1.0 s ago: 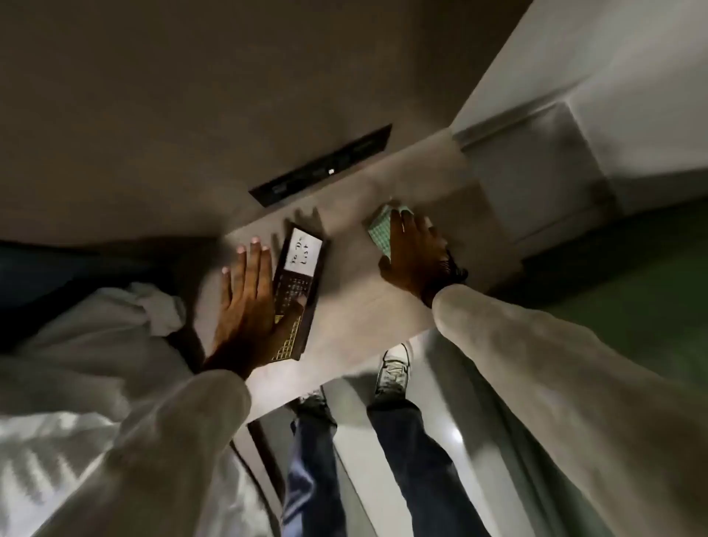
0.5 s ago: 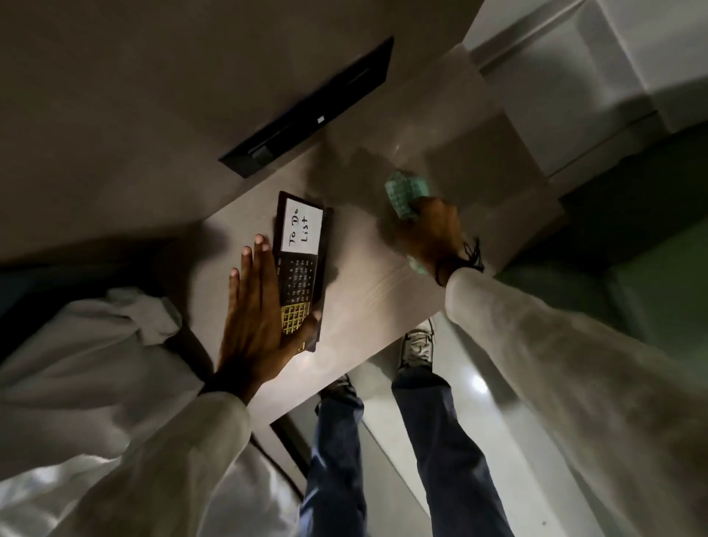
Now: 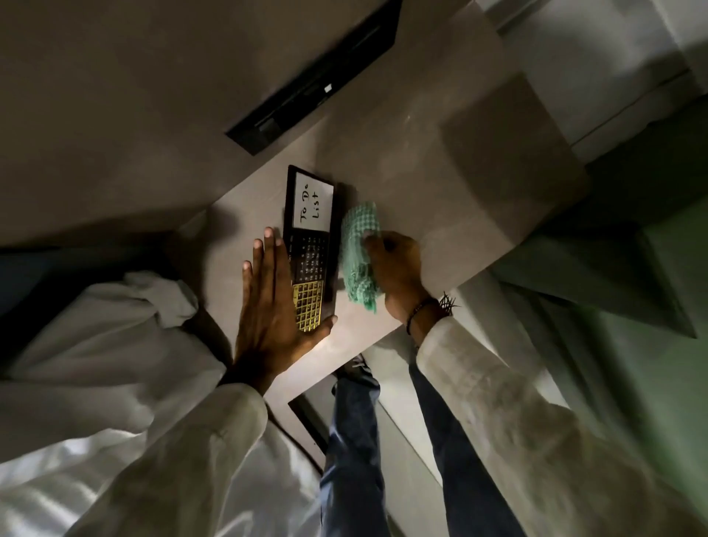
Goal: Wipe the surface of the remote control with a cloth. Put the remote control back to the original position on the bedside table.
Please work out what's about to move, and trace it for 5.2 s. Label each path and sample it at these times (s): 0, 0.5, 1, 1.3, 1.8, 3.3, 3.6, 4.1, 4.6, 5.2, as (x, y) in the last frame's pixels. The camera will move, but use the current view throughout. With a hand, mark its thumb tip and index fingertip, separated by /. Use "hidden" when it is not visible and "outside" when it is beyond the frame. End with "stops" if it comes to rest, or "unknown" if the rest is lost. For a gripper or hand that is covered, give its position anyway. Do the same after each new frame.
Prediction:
green checkered cloth: (361, 255) (326, 257) (325, 256) (319, 256) (320, 245) (316, 241) (316, 241) (319, 240) (327, 236) (419, 148)
left hand: (335, 316)/(275, 240) (332, 316)/(272, 247) (330, 317)/(275, 245) (329, 316)/(273, 245) (328, 312)/(271, 245) (333, 315)/(272, 242) (333, 314)/(273, 244) (333, 315)/(273, 244) (335, 308)/(272, 236) (327, 299)/(281, 234)
right hand: (368, 239)/(364, 256) (323, 273)/(322, 263) (321, 272)/(323, 267) (315, 271)/(319, 268) (319, 255)/(317, 260) (313, 251)/(317, 261) (313, 250)/(320, 261) (318, 248)/(323, 263) (326, 247)/(328, 258) (417, 182)/(422, 173)

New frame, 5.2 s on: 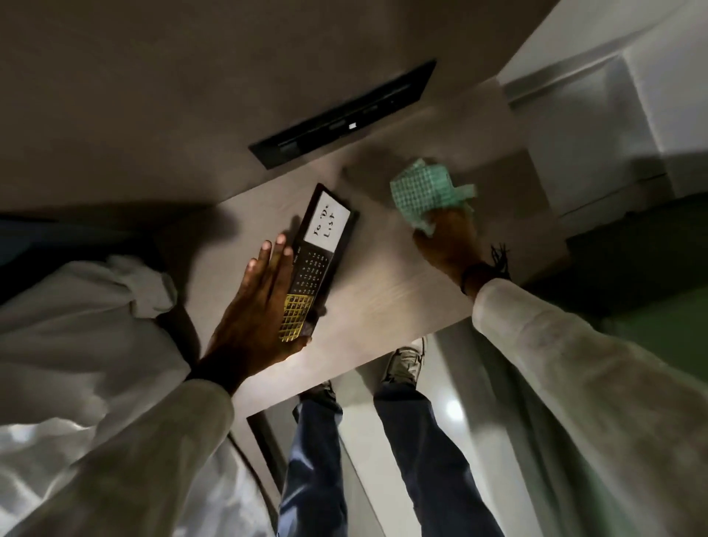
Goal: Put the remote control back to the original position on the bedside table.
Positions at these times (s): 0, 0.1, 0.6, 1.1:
black remote-like desk calendar with To Do List note: (313, 265) (312, 265) (301, 274) (279, 242)
left hand: (311, 321)/(281, 250) (314, 322)/(286, 253) (228, 318)/(265, 334) (177, 235)/(220, 242)
right hand: (418, 227)/(424, 218) (411, 234)/(421, 224) (306, 179)/(326, 192) (345, 176)/(343, 229)

